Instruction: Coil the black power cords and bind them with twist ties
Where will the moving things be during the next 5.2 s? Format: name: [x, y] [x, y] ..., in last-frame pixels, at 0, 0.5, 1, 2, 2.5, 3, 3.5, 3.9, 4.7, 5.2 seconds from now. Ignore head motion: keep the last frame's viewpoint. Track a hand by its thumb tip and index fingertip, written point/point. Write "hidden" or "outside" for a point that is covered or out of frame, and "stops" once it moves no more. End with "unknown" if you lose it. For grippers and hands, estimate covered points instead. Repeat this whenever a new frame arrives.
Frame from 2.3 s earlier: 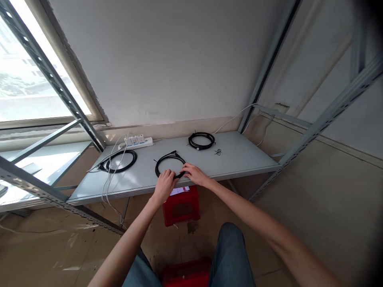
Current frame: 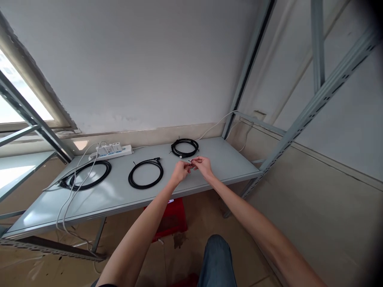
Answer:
bunch of black twist ties: [190, 164] [199, 158] stops
black twist tie: hidden [181, 172] [165, 175] [153, 186] [161, 184] [168, 169] [153, 180] [151, 180] [152, 183] [154, 183]
left hand: [194, 166]/[193, 170] [183, 170]/[183, 177] [167, 174]/[166, 175] [150, 187]/[147, 181] [159, 187]/[159, 180] [155, 183]/[155, 183] [150, 188]/[153, 187] stops
right hand: [189, 160]/[192, 162] [199, 160]/[201, 162] [178, 160]/[182, 162] [154, 185]/[158, 186] [161, 184]/[166, 185] [168, 168]/[172, 170] [155, 182]/[155, 180] [157, 182]/[155, 180] [156, 186]/[157, 184] [157, 182]/[158, 184]

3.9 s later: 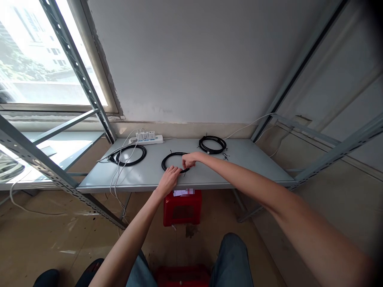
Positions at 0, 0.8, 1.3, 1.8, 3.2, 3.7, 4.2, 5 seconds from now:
black twist tie: [183, 168] [182, 171] [184, 171] [189, 172] [188, 170] [188, 170] [186, 169] [185, 172]
left hand: [179, 174]/[183, 173] [180, 174]/[183, 175] [181, 174]/[184, 174] [190, 175]/[189, 173] [188, 172]/[189, 171] [188, 171]/[189, 170] unknown
right hand: [188, 171]/[186, 170] [186, 175]/[187, 173] [188, 171]/[188, 174] [191, 172]/[190, 173] [191, 172]/[191, 176] [191, 173]/[192, 177] [190, 172]/[194, 176] [193, 172]/[195, 176]

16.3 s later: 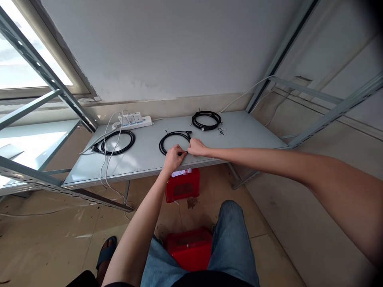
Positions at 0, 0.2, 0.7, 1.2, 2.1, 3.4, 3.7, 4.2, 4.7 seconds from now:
coiled black power cord: [175, 143] [175, 142] [175, 144] [180, 120] [206, 119] stops
coiled black power cord: [116, 143] [116, 143] [116, 143] [116, 143] [116, 143] [190, 139] [189, 139] [182, 140] [177, 142]
left hand: [185, 153]/[187, 155] [186, 153]/[187, 154] [185, 155]/[183, 153] [190, 120]/[185, 124] [212, 124]/[209, 124] [193, 149]/[193, 150] [191, 149]/[193, 150] [174, 155]/[183, 152] [200, 143]/[200, 135]
right hand: [190, 152]/[190, 153] [187, 153]/[189, 152] [207, 146]/[206, 149] [208, 145]/[206, 148] [209, 146]/[207, 149] [231, 133]/[229, 132] [222, 130]/[223, 132] [227, 127]/[229, 128] [216, 128]/[217, 131]

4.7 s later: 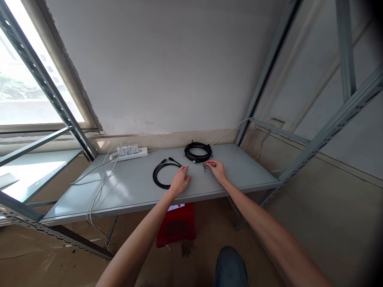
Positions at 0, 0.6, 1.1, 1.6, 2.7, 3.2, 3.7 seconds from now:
black twist tie: hidden [207, 160] [201, 158] [179, 167] [183, 180] [179, 180] [177, 181]
left hand: [189, 176]/[190, 168] [203, 170]/[205, 166] [197, 169]/[196, 163] [176, 183]/[176, 183] [175, 185]/[174, 186] stops
right hand: [206, 162]/[207, 164] [210, 157]/[210, 158] [206, 156]/[206, 157] [177, 166]/[179, 165] [185, 176]/[181, 177] [183, 180]/[181, 181] [185, 182]/[182, 183]

